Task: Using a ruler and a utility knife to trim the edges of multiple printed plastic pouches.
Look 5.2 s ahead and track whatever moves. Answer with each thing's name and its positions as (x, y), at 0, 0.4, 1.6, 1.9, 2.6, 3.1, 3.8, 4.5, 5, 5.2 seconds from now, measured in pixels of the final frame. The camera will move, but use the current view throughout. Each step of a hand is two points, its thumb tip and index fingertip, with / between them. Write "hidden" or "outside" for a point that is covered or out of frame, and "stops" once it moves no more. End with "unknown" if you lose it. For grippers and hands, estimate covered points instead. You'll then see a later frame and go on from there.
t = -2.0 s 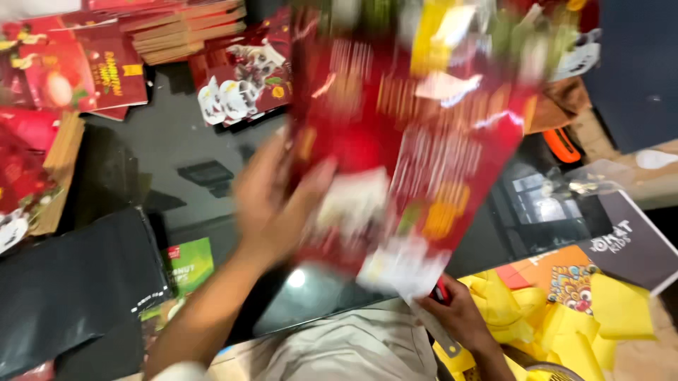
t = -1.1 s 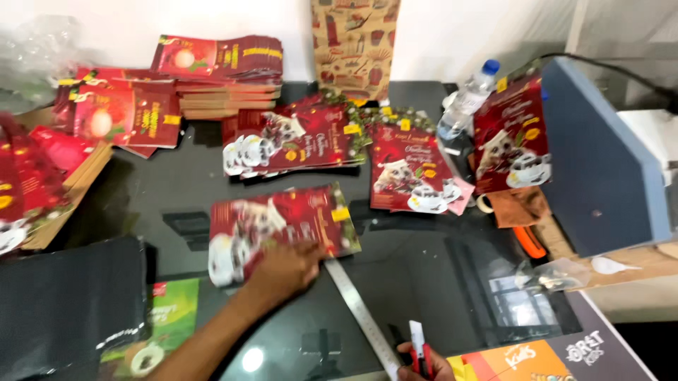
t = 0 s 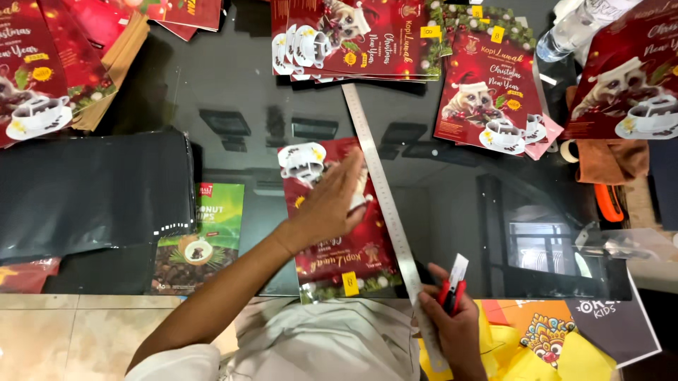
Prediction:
steel ruler: (392, 222) (376, 228) (374, 215) (376, 215) (377, 216) (377, 219) (377, 213) (377, 224) (373, 219) (373, 218)
red utility knife: (453, 288) (426, 298) (428, 298) (429, 297) (383, 132) (371, 162) (449, 297) (420, 299) (414, 295) (415, 294)
red Christmas coffee pouch: (337, 220) (323, 200) (325, 192) (324, 193) (323, 196) (322, 199) (323, 194) (292, 222) (298, 211) (299, 210)
left hand: (369, 209)/(365, 153) (357, 185)/(365, 144) (378, 211)/(359, 135) (378, 211)/(360, 134) (377, 213)/(358, 140) (372, 208)/(360, 139) (379, 208)/(362, 140) (362, 226)/(351, 197) (380, 226)/(371, 166) (382, 228)/(371, 164)
right hand: (423, 295)/(431, 266) (401, 305)/(410, 278) (402, 303)/(410, 282) (403, 304)/(412, 281) (382, 153)/(384, 119) (379, 192)/(374, 158) (434, 313)/(442, 297) (403, 319)/(409, 294) (396, 310)/(408, 289) (398, 310)/(408, 288)

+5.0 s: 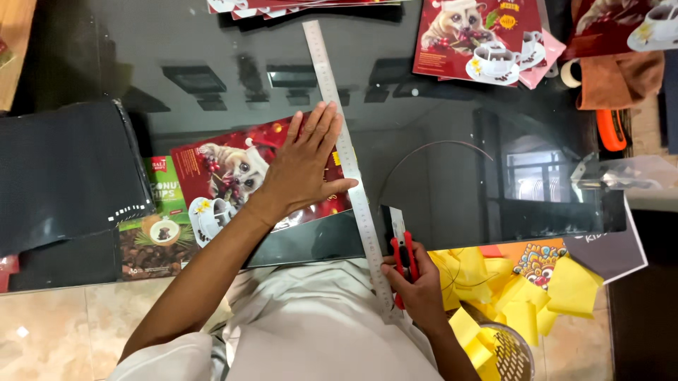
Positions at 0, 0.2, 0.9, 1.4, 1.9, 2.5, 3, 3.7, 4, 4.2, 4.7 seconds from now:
red utility knife: (403, 249) (403, 247) (369, 132) (374, 211) (405, 258) (402, 254) (402, 253) (403, 252) (402, 254) (409, 218) (330, 86)
red Christmas coffee pouch: (263, 178) (263, 176) (264, 177) (264, 178) (262, 174) (285, 165) stops
left hand: (358, 183)/(341, 115) (360, 185)/(341, 113) (362, 187)/(342, 118) (368, 177)/(344, 118) (303, 210)/(340, 195) (315, 127)/(315, 86) (345, 165)/(316, 81) (346, 169)/(317, 79) (345, 170)/(316, 80) (345, 169)/(316, 80) (349, 168)/(322, 84)
right hand: (384, 266)/(397, 242) (386, 265)/(397, 242) (369, 158)/(370, 115) (379, 241)/(379, 202) (391, 269)/(395, 257) (380, 267)/(391, 247) (376, 266)/(389, 248) (376, 266)/(391, 247) (376, 267)/(390, 251) (391, 234)/(404, 217) (336, 113)/(328, 80)

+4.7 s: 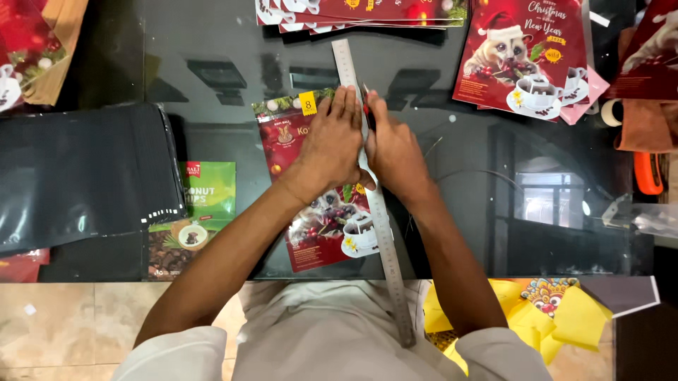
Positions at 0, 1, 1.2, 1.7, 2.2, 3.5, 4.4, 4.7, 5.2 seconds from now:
steel ruler: (374, 195) (371, 190) (371, 201) (403, 186) (409, 198) (404, 194) (375, 191) stops
red utility knife: (369, 109) (514, 290) (416, 287) (471, 252) (472, 251) (474, 255) (432, 280) (430, 279) (435, 267)
red Christmas coffee pouch: (318, 180) (319, 182) (315, 182) (315, 232) (382, 100) (509, 67) stops
red Christmas coffee pouch: (371, 8) (371, 8) (371, 8) (371, 8) (371, 8) (289, 216) (287, 195) stops
left hand: (377, 190)/(360, 104) (418, 347)/(428, 357) (377, 204)/(367, 173) (287, 293)/(300, 272) (332, 108)/(332, 84) (326, 259)/(345, 255) (384, 209)/(372, 145) (386, 211)/(367, 142) (385, 210)/(366, 142)
right hand: (372, 136)/(368, 103) (485, 296)/(489, 297) (409, 298)/(416, 273) (456, 267)/(458, 262) (453, 267)/(459, 264) (450, 273)/(458, 255) (410, 289)/(419, 273) (409, 290)/(418, 274) (419, 277)/(426, 271)

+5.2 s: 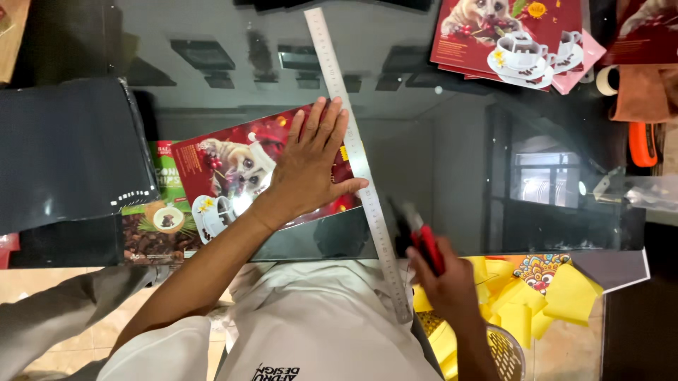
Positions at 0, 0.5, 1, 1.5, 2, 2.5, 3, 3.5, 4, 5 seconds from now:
steel ruler: (359, 166) (360, 167) (360, 166) (363, 163) (365, 169) (371, 174) (349, 174) (349, 167) (349, 161) (352, 168)
red utility knife: (423, 241) (386, 131) (361, 122) (434, 299) (419, 248) (427, 253) (410, 254) (416, 251) (414, 251) (339, 62)
red Christmas coffee pouch: (267, 173) (267, 171) (267, 173) (266, 172) (255, 175) (295, 167) (283, 151) stops
left hand: (369, 183)/(347, 111) (370, 185)/(349, 113) (355, 162)/(352, 113) (370, 183)/(351, 113) (301, 182)/(305, 150) (324, 115)/(298, 98) (317, 114)/(317, 70) (343, 143)/(313, 67) (347, 156)/(315, 67) (352, 157)/(321, 74)
right hand: (406, 252)/(414, 246) (381, 148)/(390, 109) (363, 153)/(360, 114) (418, 303)/(428, 276) (399, 266)/(405, 249) (406, 271)/(415, 251) (389, 269)/(402, 254) (395, 264)/(407, 251) (394, 266)/(408, 247) (343, 90)/(341, 45)

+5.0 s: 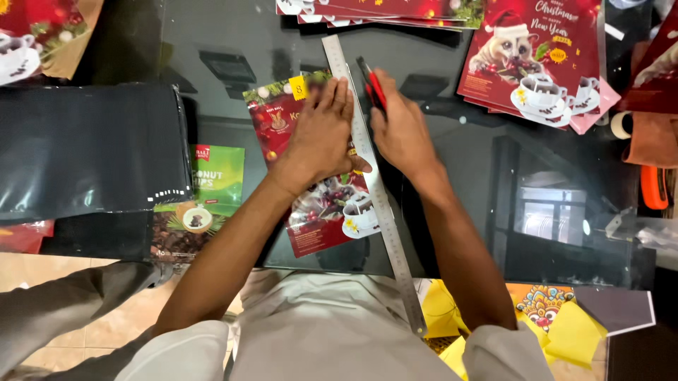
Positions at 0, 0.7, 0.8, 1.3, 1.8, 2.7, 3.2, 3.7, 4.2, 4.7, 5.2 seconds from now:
steel ruler: (375, 186) (374, 182) (373, 183) (375, 195) (411, 191) (391, 199) (377, 187) stops
red utility knife: (374, 89) (402, 229) (414, 271) (479, 293) (474, 261) (436, 273) (420, 273) (423, 273) (422, 273) (421, 274) (381, 100)
red Christmas coffee pouch: (312, 164) (312, 163) (312, 165) (311, 167) (304, 228) (320, 182) (327, 172) stops
left hand: (376, 176)/(354, 98) (374, 170)/(353, 93) (373, 170)/(354, 92) (417, 324)/(433, 327) (362, 284)/(361, 232) (354, 157)/(357, 106) (375, 152)/(365, 97) (381, 163)/(365, 98) (383, 186)/(365, 98) stops
right hand: (375, 114)/(377, 73) (401, 257)/(402, 220) (413, 296)/(415, 262) (459, 299)/(463, 298) (453, 281)/(455, 265) (418, 293)/(425, 267) (403, 289)/(411, 267) (406, 290)/(414, 265) (407, 290)/(415, 266) (413, 288)/(420, 267) (384, 120)/(383, 81)

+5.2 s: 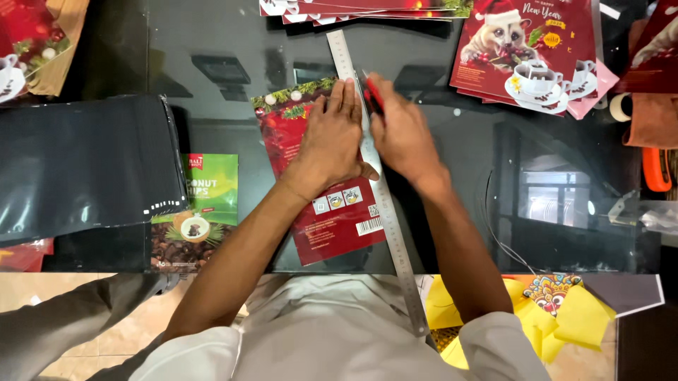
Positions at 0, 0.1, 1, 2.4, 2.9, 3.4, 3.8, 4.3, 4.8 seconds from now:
steel ruler: (378, 184) (379, 185) (376, 187) (412, 183) (408, 183) (407, 192) (410, 179) (380, 188) (382, 184)
red utility knife: (373, 97) (368, 101) (528, 309) (479, 260) (475, 259) (474, 259) (486, 253) (440, 279) (439, 274)
red Christmas coffee pouch: (318, 171) (320, 173) (313, 157) (561, 35) (525, 56) stops
red Christmas coffee pouch: (366, 6) (366, 6) (366, 6) (366, 6) outside (398, 37) (309, 234) (319, 229) (327, 209)
left hand: (378, 185)/(357, 100) (378, 184)/(358, 98) (431, 228)/(438, 164) outside (381, 44)/(401, 26) (395, 61)/(380, 63) (335, 283)/(336, 278) (370, 191)/(371, 149) (395, 206)/(382, 137)
right hand: (377, 117)/(374, 77) (373, 121)/(365, 83) (501, 309)/(509, 305) (453, 270)/(467, 276) (450, 269)/(462, 275) (448, 271)/(456, 268) (454, 269)/(462, 251) (413, 287)/(424, 257) (416, 280)/(424, 258)

